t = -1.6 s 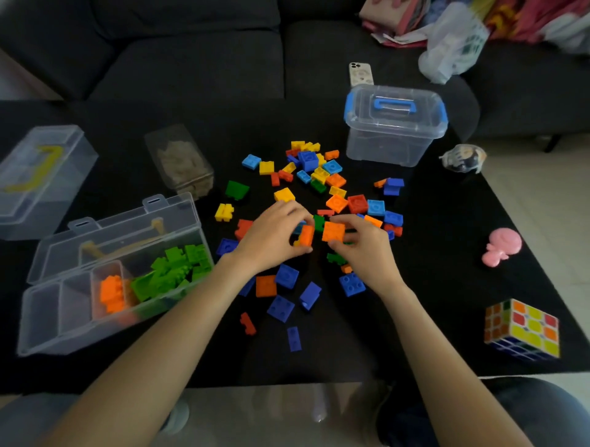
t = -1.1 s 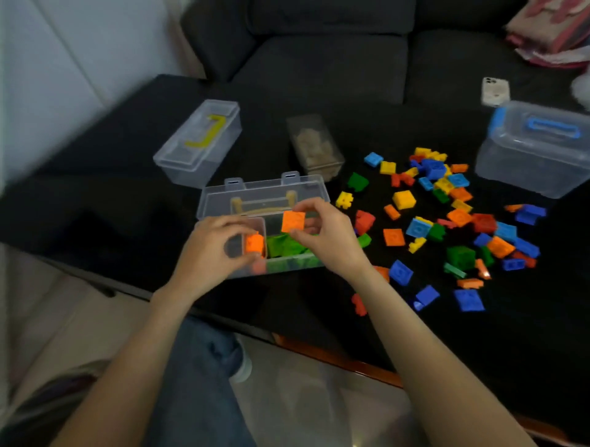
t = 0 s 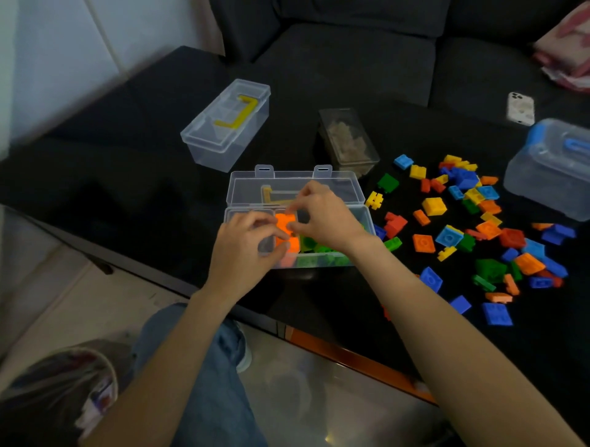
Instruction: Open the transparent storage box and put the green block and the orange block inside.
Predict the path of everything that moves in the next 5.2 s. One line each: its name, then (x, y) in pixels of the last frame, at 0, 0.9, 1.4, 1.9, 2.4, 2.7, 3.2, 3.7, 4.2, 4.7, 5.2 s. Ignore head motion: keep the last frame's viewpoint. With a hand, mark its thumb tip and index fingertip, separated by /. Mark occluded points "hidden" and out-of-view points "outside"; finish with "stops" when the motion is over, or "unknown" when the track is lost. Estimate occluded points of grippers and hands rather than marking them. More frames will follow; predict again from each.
orange square block: (488, 230) (488, 230) (496, 231) (478, 246) (323, 221) (286, 240) (287, 241) (286, 239) (258, 219) (282, 209) (287, 216)
orange square block: (528, 264) (528, 264) (528, 262) (517, 269) (390, 238) (310, 219) (290, 220) (287, 219) (301, 197) (287, 235) (285, 239)
left hand: (286, 245)/(284, 238) (374, 230)/(377, 221) (501, 236)/(509, 225) (487, 257)/(500, 235) (330, 242)/(331, 220) (291, 258)/(284, 230) (287, 252)/(282, 227) (283, 252)/(278, 230) (260, 232)/(255, 208) (280, 216)/(282, 190) (288, 219)/(294, 205)
right hand: (288, 223)/(285, 206) (408, 236)/(400, 222) (535, 262)/(536, 245) (521, 272)/(531, 246) (392, 252)/(392, 221) (311, 232)/(310, 203) (299, 224)/(292, 197) (290, 219)/(289, 210) (300, 206)/(302, 188) (289, 235)/(286, 217) (288, 242)/(292, 229)

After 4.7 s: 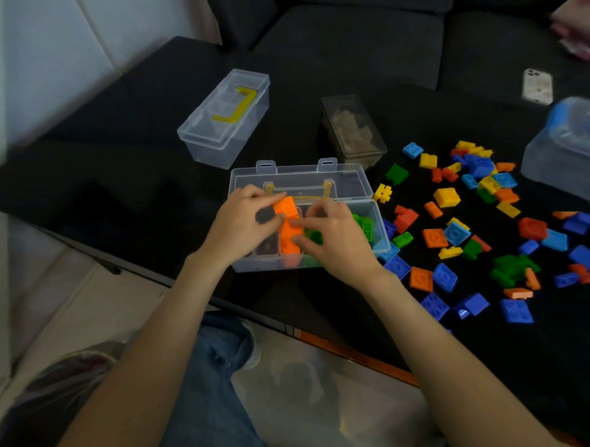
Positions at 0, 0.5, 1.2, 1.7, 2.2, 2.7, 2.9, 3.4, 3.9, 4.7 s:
orange square block: (286, 207) (292, 215) (292, 220) (287, 226) (291, 220) (285, 227) (287, 229) (288, 227) (288, 227) (291, 219)
orange square block: (291, 234) (291, 238) (291, 242) (291, 234) (287, 237) (288, 232) (302, 228) (293, 235) (292, 235) (289, 244)
left hand: (284, 215)/(285, 188) (292, 218)/(298, 202) (292, 222)/(299, 205) (292, 240)/(297, 206) (289, 220)/(295, 203) (294, 235)/(296, 212) (295, 244)/(299, 211) (292, 246)/(299, 210) (295, 246)/(300, 210) (286, 222)/(298, 204)
right hand: (294, 235)/(290, 216) (293, 242)/(297, 228) (289, 231)/(311, 224) (285, 237)/(293, 221) (289, 225)/(298, 212) (292, 226)/(299, 215) (306, 223)/(315, 210) (285, 233)/(298, 222) (300, 231)/(296, 221) (293, 241)/(290, 228)

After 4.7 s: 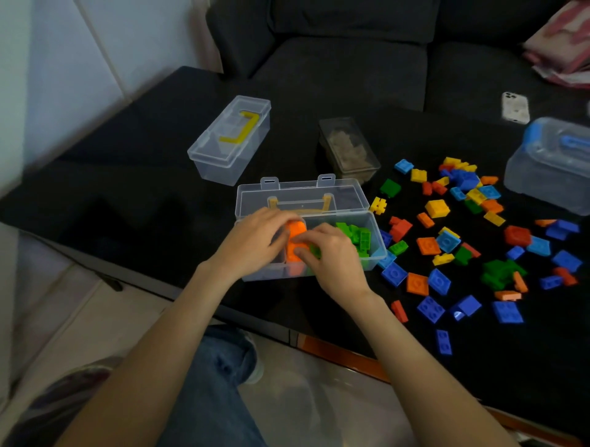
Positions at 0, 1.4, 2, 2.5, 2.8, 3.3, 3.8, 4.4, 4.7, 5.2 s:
bunch of orange blocks: hidden (426, 257) (425, 219) (426, 223) (430, 216) (451, 210) (470, 203) (280, 222) (268, 239) (272, 246)
bunch of small orange blocks: hidden (501, 290) (521, 247) (536, 219) (544, 216) (519, 221) (524, 216) (360, 223) (303, 205) (276, 217)
left hand: (291, 232)/(301, 216) (439, 263)/(439, 247) (428, 227)/(436, 209) (434, 231)/(439, 215) (443, 222)/(446, 205) (496, 178)/(496, 165) (483, 204)/(480, 199) (298, 229)/(293, 204) (283, 251)/(281, 217) (267, 253)/(262, 227)
right hand: (297, 250)/(295, 238) (508, 294)/(500, 276) (519, 249)/(517, 241) (538, 220)/(529, 208) (555, 211)/(548, 208) (518, 224)/(515, 209) (520, 217)/(519, 205) (348, 232)/(349, 216) (293, 214)/(288, 199) (267, 228)/(260, 215)

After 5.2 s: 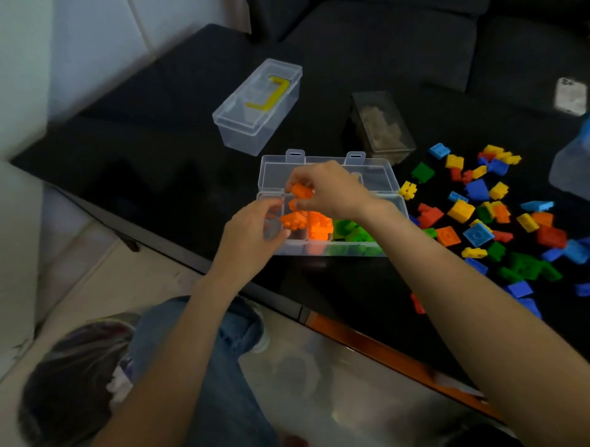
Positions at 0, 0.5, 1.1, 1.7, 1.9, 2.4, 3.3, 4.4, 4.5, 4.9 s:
bunch of small orange blocks: (301, 191) (298, 216) hidden hidden hidden hidden hidden hidden hidden hidden
orange square block: (448, 236) (448, 236) (448, 236) (448, 236) (452, 237) (451, 240) (463, 230) (292, 216) (292, 217) (295, 227)
orange building blocks: (542, 219) (542, 219) (542, 219) (542, 219) (542, 219) (535, 218) (540, 200) (301, 204) (299, 204) (291, 199)
left hand: (289, 228)/(285, 200) (288, 220)/(291, 204) (343, 239)/(349, 227) (449, 277)/(460, 261) (467, 245)/(471, 220) (465, 248)/(476, 230) (476, 235)/(484, 218) (295, 222)/(281, 201) (296, 221)/(286, 201) (288, 223)/(286, 212)
right hand: (291, 201)/(284, 187) (303, 177)/(296, 171) (427, 239)/(416, 224) (534, 301)/(527, 281) (570, 275)/(562, 257) (538, 222)/(527, 208) (536, 202)/(542, 188) (287, 191)/(297, 190) (286, 190)/(297, 193) (285, 201)/(291, 196)

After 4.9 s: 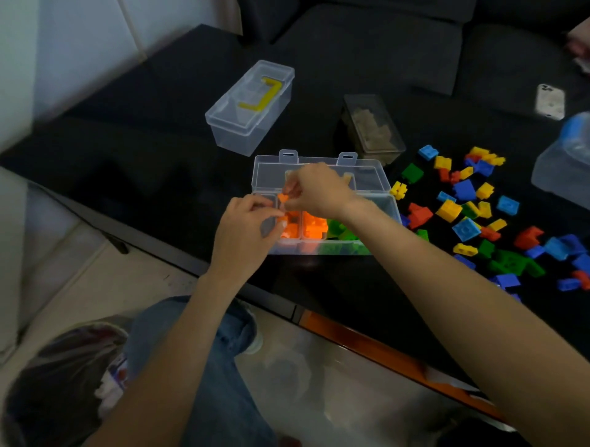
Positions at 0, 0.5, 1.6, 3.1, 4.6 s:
bunch of dark green blocks: (512, 263) (512, 263) (512, 263) (512, 263) (493, 256)
left hand: (282, 223)/(280, 212) (289, 227)/(289, 213) (284, 221)/(281, 204) (446, 253)/(456, 220) (477, 255)/(489, 229)
right hand: (279, 201)/(285, 196) (275, 203)/(279, 194) (309, 231)/(308, 193) (521, 276)/(524, 244) (484, 269)/(496, 231)

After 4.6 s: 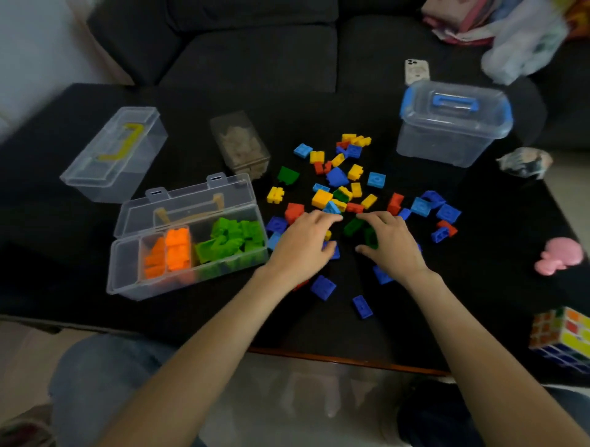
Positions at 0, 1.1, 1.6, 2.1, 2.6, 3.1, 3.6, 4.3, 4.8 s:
bunch of dark green blocks: hidden (292, 171) (309, 187) (297, 191) (121, 257) (116, 265) (114, 270) (127, 273) (127, 273)
bunch of dark green blocks: (365, 231) (339, 191) (365, 191) (348, 195) (198, 211) (142, 221) (134, 232) (130, 249) (124, 264)
left hand: (334, 238)/(340, 212) (294, 177)/(298, 163) (312, 193)/(317, 176) (309, 199)/(309, 178) (137, 262)/(125, 242) (123, 270)/(115, 236) (118, 277)/(101, 262) (120, 269)/(118, 255) (110, 261)/(121, 249)
right hand: (358, 247)/(358, 209) (343, 196)/(332, 181) (359, 199)/(358, 182) (346, 203)/(348, 181) (175, 224)/(186, 210) (126, 241)/(137, 226) (113, 252)/(136, 238) (128, 237)/(114, 226) (119, 275)/(122, 257)

